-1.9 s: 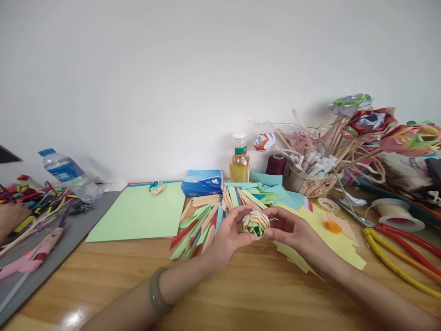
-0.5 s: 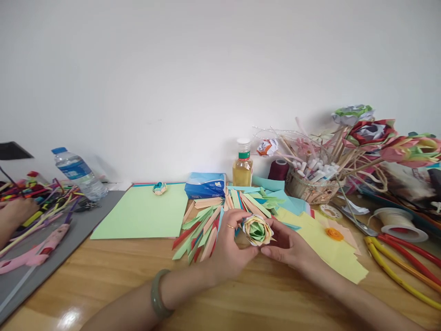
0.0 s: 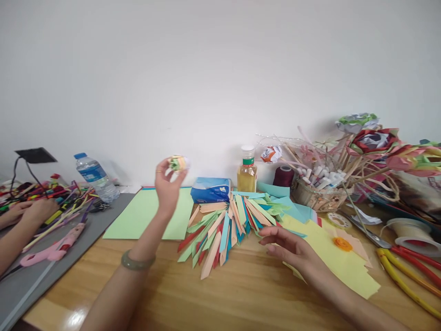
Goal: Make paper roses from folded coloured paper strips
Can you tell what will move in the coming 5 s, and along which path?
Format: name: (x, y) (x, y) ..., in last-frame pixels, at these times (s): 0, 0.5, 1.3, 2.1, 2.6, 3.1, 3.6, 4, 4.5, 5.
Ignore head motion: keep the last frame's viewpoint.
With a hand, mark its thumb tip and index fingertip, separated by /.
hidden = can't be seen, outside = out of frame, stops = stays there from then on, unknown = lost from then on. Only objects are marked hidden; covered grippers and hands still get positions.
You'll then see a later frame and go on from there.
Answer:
green and cream paper rose: (177, 165) (153, 191) stops
red folded paper strip: hidden hidden hidden (208, 258) (208, 258) (208, 258) (208, 258) (208, 258) (208, 262) (232, 217)
peach folded paper strip: hidden hidden hidden (231, 245) (231, 245) (231, 245) (231, 245) (231, 245) (235, 237) (254, 213)
left hand: (185, 172)/(171, 162) (150, 187)/(146, 185) (234, 236)/(243, 209) (223, 207)/(220, 208) (218, 214)/(216, 215) (217, 202)/(214, 204) (218, 203)/(215, 206) (220, 210)/(217, 213) (210, 264)/(211, 256) (238, 220)/(239, 219)
right hand: (265, 241)/(259, 236) (258, 249)/(258, 252) (276, 245)/(270, 226) (279, 242)/(273, 229) (278, 242)/(272, 232) (277, 241)/(272, 232) (276, 238)/(274, 228) (246, 248)/(248, 253) (246, 242)/(246, 254) (253, 222)/(254, 233)

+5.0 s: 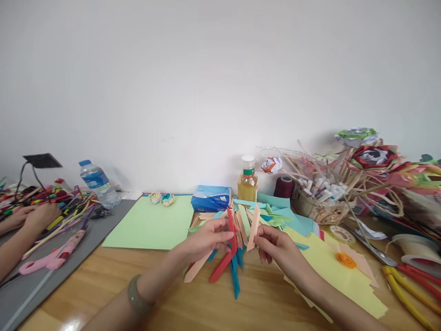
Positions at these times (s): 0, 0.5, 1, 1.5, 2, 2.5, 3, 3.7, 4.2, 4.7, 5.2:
red folded paper strip: (232, 230) (246, 227) (240, 228) (242, 235) (246, 240) (257, 266) (260, 258) (244, 233) (244, 231) (247, 234) (245, 238)
peach folded paper strip: (254, 228) (248, 220) (243, 225) (242, 240) (242, 246) (254, 261) (255, 257) (242, 234) (238, 243) hidden hidden
light blue folded paper strip: (249, 203) (249, 203) (249, 203) (249, 203) (249, 203) (249, 203) (249, 203) (247, 202) (265, 257) (250, 256) (248, 249)
left hand: (237, 233)/(239, 231) (254, 228)/(259, 226) (250, 224)/(256, 227) (255, 235)/(257, 250) (254, 245)/(247, 264) (264, 282)/(266, 298) (268, 269)/(269, 286) (254, 239)/(256, 249) (253, 233)/(257, 245) (258, 239)/(263, 249) (258, 255)/(261, 252)
right hand: (253, 236)/(254, 246) (253, 238)/(251, 245) (248, 237)/(258, 250) (252, 228)/(252, 233) (248, 236)/(256, 239) (258, 275)/(263, 275) (263, 266)/(267, 266) (261, 205)/(254, 202) (270, 232)/(270, 238) (259, 232)/(256, 238) (255, 230)/(253, 232)

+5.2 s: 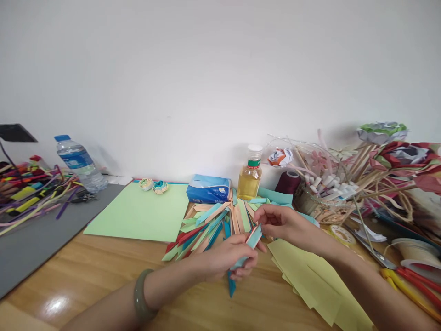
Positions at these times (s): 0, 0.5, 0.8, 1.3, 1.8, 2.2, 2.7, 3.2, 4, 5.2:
red folded paper strip: (249, 236) hidden hidden hidden (237, 228) (236, 228) (243, 249) (243, 232) (251, 242) (252, 310)
light blue folded paper strip: (248, 246) (250, 253) (250, 254) (248, 242) (240, 230) (240, 233) (246, 249) (245, 229) (255, 243) (260, 313)
light green folded paper strip: (243, 215) (243, 215) (243, 215) (243, 215) (248, 226) (244, 223) (249, 242) (247, 241) (256, 240) (273, 316)
red folded paper strip: hidden hidden hidden hidden hidden hidden (183, 237) (183, 237) (183, 237) (199, 227)
left hand: (261, 254)/(263, 251) (256, 257)/(266, 256) (254, 257)/(261, 260) (251, 229)/(261, 251) (247, 219)/(249, 211) (246, 218)/(247, 207) (258, 233)/(263, 231) (255, 230)/(260, 226) (264, 253)/(262, 256) (192, 222)/(189, 230)
right hand: (258, 227)/(256, 228) (261, 236)/(253, 240) (261, 236)/(256, 242) (266, 218)/(268, 224) (248, 220)/(253, 233) (247, 225)/(246, 236) (259, 253)/(256, 268) (253, 274)/(239, 204) (255, 234)/(250, 237) (274, 277)/(257, 279)

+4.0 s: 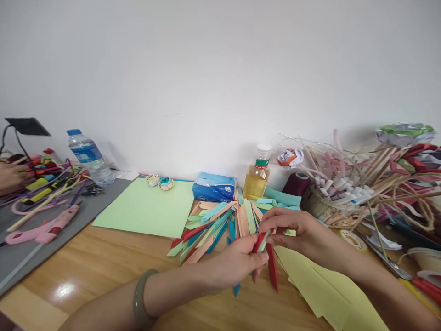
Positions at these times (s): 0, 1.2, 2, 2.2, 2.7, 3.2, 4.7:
red folded paper strip: (258, 243) (259, 312) stops
light blue folded paper strip: (263, 244) (267, 316) stops
light green folded paper strip: (265, 241) (283, 322) stops
red folded paper strip: (191, 234) (205, 225) (236, 217) (235, 214) (234, 216) (239, 220) (231, 208)
peach folded paper strip: hidden (265, 222) (265, 222) (265, 221) (263, 219) (260, 202) (232, 211)
left hand: (271, 255)/(269, 258) (198, 220)/(194, 227) (245, 217)/(242, 209) (244, 216)/(242, 214) (244, 216)/(243, 218) (249, 220)/(249, 217) (238, 206)/(240, 199)
right hand: (263, 235)/(257, 238) (281, 280)/(263, 280) (280, 218)/(278, 226) (273, 222)/(275, 230) (271, 215)/(270, 222) (267, 213)/(259, 209) (275, 206)/(269, 203)

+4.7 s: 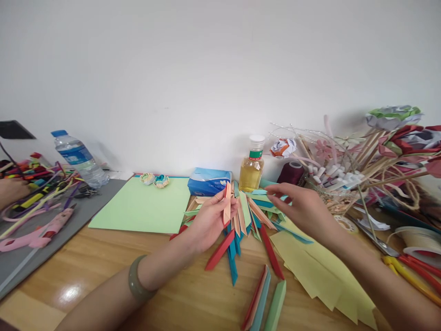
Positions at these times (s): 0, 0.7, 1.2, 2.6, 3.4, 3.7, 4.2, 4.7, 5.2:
red folded paper strip: (225, 200) (226, 201) (231, 204) (224, 199) (217, 191) (216, 189) (213, 185) (222, 190) (236, 197)
peach folded paper strip: (227, 203) (229, 204) (233, 209) (225, 200) (218, 191) (217, 189) (215, 186) (223, 191) (238, 198)
light blue folded paper strip: (260, 192) (261, 193) (262, 189) (227, 199) (221, 190) (219, 189) (217, 185) (225, 191) (240, 200)
light green folded paper strip: (245, 209) (245, 209) (245, 209) (245, 209) (245, 202) (248, 201) (257, 182) (250, 187) (243, 201)
left hand: (233, 198)/(234, 192) (233, 199)/(237, 192) (239, 204)/(243, 199) (230, 198)/(235, 189) (223, 188)/(225, 179) (221, 187)/(224, 175) (218, 183)/(222, 172) (228, 191)/(230, 179) (242, 204)/(244, 187)
right hand: (269, 196)/(263, 193) (272, 195)/(259, 190) (267, 194)/(262, 193) (277, 191)/(271, 195) (251, 211)/(255, 216) (253, 206)/(259, 210) (257, 195)/(262, 196) (247, 202)/(261, 214) (234, 220)/(247, 234)

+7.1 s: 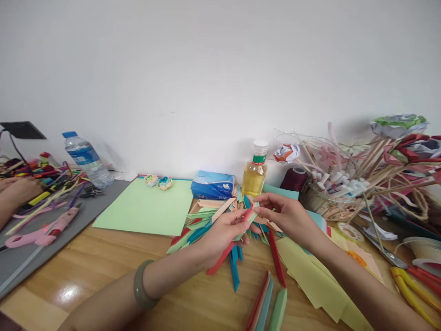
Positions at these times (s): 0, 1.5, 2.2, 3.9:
red folded paper strip: (246, 215) (244, 209) (234, 204) (194, 170)
peach folded paper strip: (249, 214) (247, 209) (237, 204) (197, 169)
light blue folded paper strip: (251, 218) (249, 221) (259, 220) (271, 237)
light green folded paper strip: (254, 213) (253, 218) (272, 214) (281, 244)
left hand: (254, 222)/(258, 213) (252, 221)/(256, 209) (244, 211)/(245, 199) (203, 167)/(205, 157)
right hand: (252, 207)/(251, 204) (260, 204)/(258, 205) (282, 193)/(277, 196) (265, 204)/(255, 202)

